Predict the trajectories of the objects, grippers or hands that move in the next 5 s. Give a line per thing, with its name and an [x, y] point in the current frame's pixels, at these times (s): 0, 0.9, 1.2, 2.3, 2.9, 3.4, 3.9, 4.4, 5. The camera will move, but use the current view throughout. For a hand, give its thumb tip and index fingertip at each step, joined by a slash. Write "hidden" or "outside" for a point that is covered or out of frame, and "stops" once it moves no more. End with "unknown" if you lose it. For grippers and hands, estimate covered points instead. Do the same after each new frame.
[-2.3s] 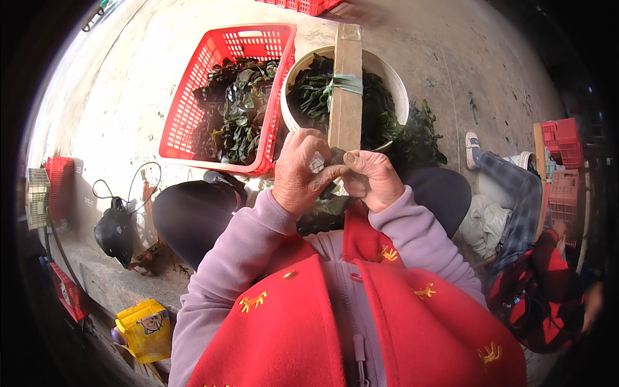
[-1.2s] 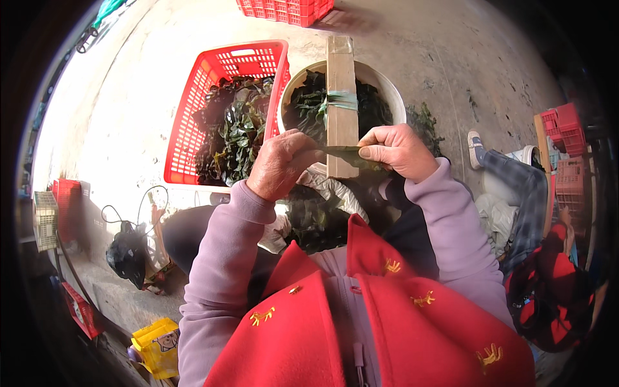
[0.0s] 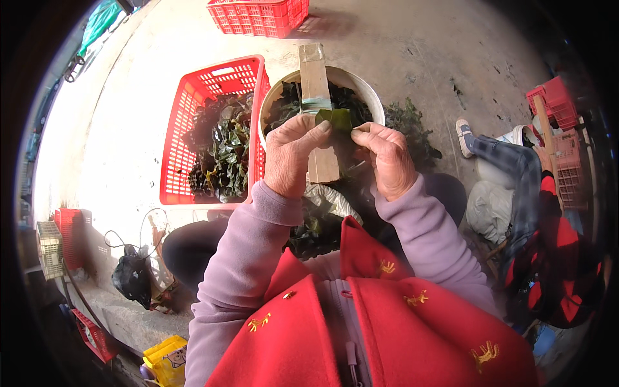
wide dark green kelp strip: [337, 124] [353, 143] [357, 144] [328, 145] [268, 114] [301, 161] [346, 193] [346, 192] [335, 182]
left hand: [328, 125]/[331, 121] [324, 136]/[315, 125] [349, 156]/[348, 148] [296, 182]/[303, 185] [265, 179]/[245, 164] [249, 159]/[284, 130] [353, 216]/[356, 216] [343, 195]/[346, 178] [336, 185]/[328, 175]
right hand: [354, 126]/[348, 135] [362, 144]/[357, 148] [363, 150]/[359, 155] [362, 85]/[364, 102] [312, 23]/[303, 47] [364, 135]/[344, 137] [348, 193]/[343, 194] [351, 182]/[351, 186] [341, 184]/[339, 190]

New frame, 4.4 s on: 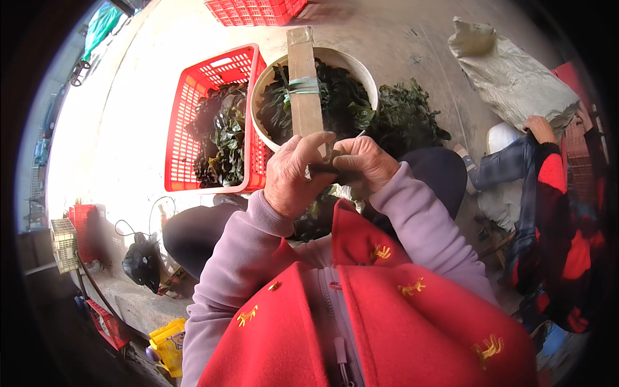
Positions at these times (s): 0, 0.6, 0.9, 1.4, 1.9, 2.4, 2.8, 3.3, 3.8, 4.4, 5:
wide dark green kelp strip: [327, 167] [319, 159] [319, 158] [315, 147] [298, 120] [316, 82] [336, 75] [338, 128] [312, 144] [321, 148] [319, 166]
left hand: [325, 172]/[326, 154] [321, 161]/[312, 152] [307, 155]/[303, 153] [284, 151]/[290, 145] [275, 127]/[278, 131] [288, 104]/[281, 103] [338, 122]/[326, 94] [316, 163]/[312, 172] [289, 137]/[303, 134] [314, 162]/[315, 154] [310, 160]/[309, 155]
right hand: [331, 157]/[333, 162] [325, 161]/[324, 167] [329, 163]/[323, 171] [344, 144]/[340, 145] [318, 112]/[320, 115] [324, 79]/[328, 85] [344, 75]/[334, 80] [353, 90]/[340, 92] [348, 128]/[333, 134] [318, 143]/[316, 142] [315, 155]/[316, 154]

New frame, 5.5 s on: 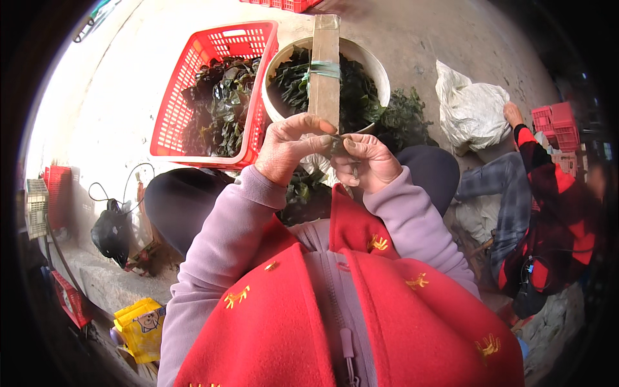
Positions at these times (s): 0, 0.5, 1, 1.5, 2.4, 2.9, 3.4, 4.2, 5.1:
wide dark green kelp strip: [337, 144] [344, 161] [359, 99] hidden hidden hidden hidden hidden hidden
long narrow green kelp strip: hidden hidden hidden hidden [376, 90] [372, 87] [313, 137] [304, 127] [318, 140]
left hand: [326, 141]/[327, 132] [339, 165]/[332, 162] [299, 106]/[297, 99] [308, 129]/[303, 126] [309, 128]/[298, 114] [338, 99]/[344, 91] [305, 144]/[314, 126] [249, 117]/[254, 116] [287, 122]/[297, 120]
right hand: [348, 140]/[336, 146] [347, 177]/[344, 174] [381, 108]/[377, 103] [348, 131]/[357, 131] [381, 90]/[378, 92] [400, 94]/[394, 91] [319, 166]/[311, 145] [360, 147]/[355, 154] [335, 140]/[333, 147]

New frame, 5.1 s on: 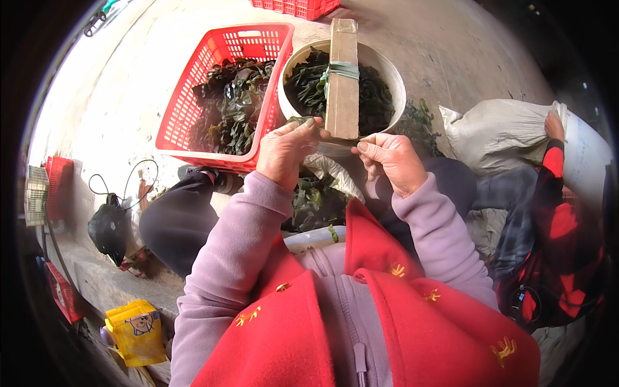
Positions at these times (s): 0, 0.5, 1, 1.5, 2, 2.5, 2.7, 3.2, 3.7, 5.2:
long narrow green kelp strip: [339, 141] [349, 147] [340, 143] [339, 145] [342, 148] [342, 152] [354, 154] [333, 137] [333, 69] [349, 131]
left hand: [308, 120]/[318, 120] [345, 153]/[344, 148] [342, 151]/[339, 146] [328, 143]/[323, 135] [328, 148]/[333, 144] [336, 157]/[335, 149] [349, 161]/[343, 153] [291, 124]/[295, 126] [305, 75]/[308, 62] [319, 130]/[347, 138]
right hand: [357, 143]/[354, 150] [353, 134]/[349, 139] [348, 138]/[342, 145] [349, 145]/[347, 147] [350, 152]/[343, 146] [354, 149]/[344, 150] [360, 145]/[355, 153] [360, 142]/[356, 149] [353, 70]/[353, 72] [376, 105]/[365, 107]

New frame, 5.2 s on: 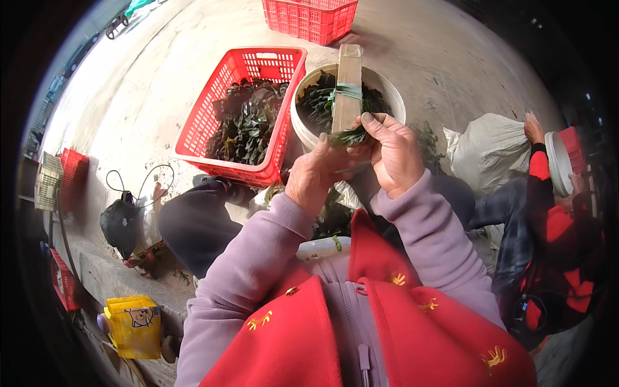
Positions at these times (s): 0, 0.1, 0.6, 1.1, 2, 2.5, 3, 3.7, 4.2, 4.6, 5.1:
long narrow green kelp strip: [348, 137] [343, 143] [351, 155] [342, 168] [339, 114] [348, 87] [390, 112] [369, 152] [366, 161] [362, 164] [362, 183]
left hand: [323, 137]/[348, 145] [317, 129]/[330, 124] [344, 172]/[348, 171] [337, 168]/[340, 154] [305, 102]/[307, 100] [317, 101]/[314, 95] [385, 128]/[384, 131] [356, 147]/[369, 161] [362, 170]/[356, 177] [352, 169]/[351, 164] [348, 182]/[357, 170]
right hand: [371, 115]/[361, 117] [373, 135]/[365, 137] [353, 149]/[348, 147] [351, 162]/[343, 168] [366, 117]/[366, 118] [356, 86]/[359, 90] [407, 77]/[397, 82] [393, 131]/[384, 134] [376, 160]/[372, 150] [365, 165]/[360, 168] [367, 175]/[352, 176]

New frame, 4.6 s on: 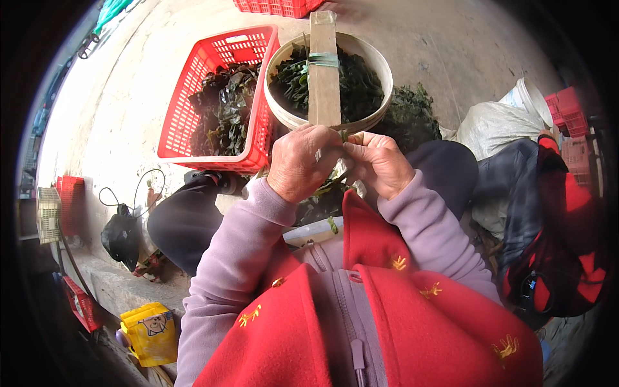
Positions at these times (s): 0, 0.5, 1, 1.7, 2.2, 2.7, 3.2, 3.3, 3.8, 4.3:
long narrow green kelp strip: [343, 140] [345, 163] [346, 155] [333, 152] [329, 116] [311, 69] [347, 55] [369, 54] hidden hidden
left hand: [332, 147]/[330, 142] [328, 165]/[337, 148] [334, 155]/[332, 149] [308, 151]/[310, 142] [323, 118]/[320, 92] [285, 74]/[286, 76] [290, 75]/[294, 74] [283, 80]/[285, 69] [281, 104]/[279, 81] [290, 105]/[285, 68]
right hand: [348, 141]/[343, 145] [349, 153]/[333, 156] [354, 144]/[344, 157] [344, 156]/[338, 154] [339, 114]/[336, 116] [334, 68]/[334, 74] [355, 53]/[354, 60] [379, 54]/[375, 61] [429, 60]/[439, 65] [321, 87]/[319, 94]

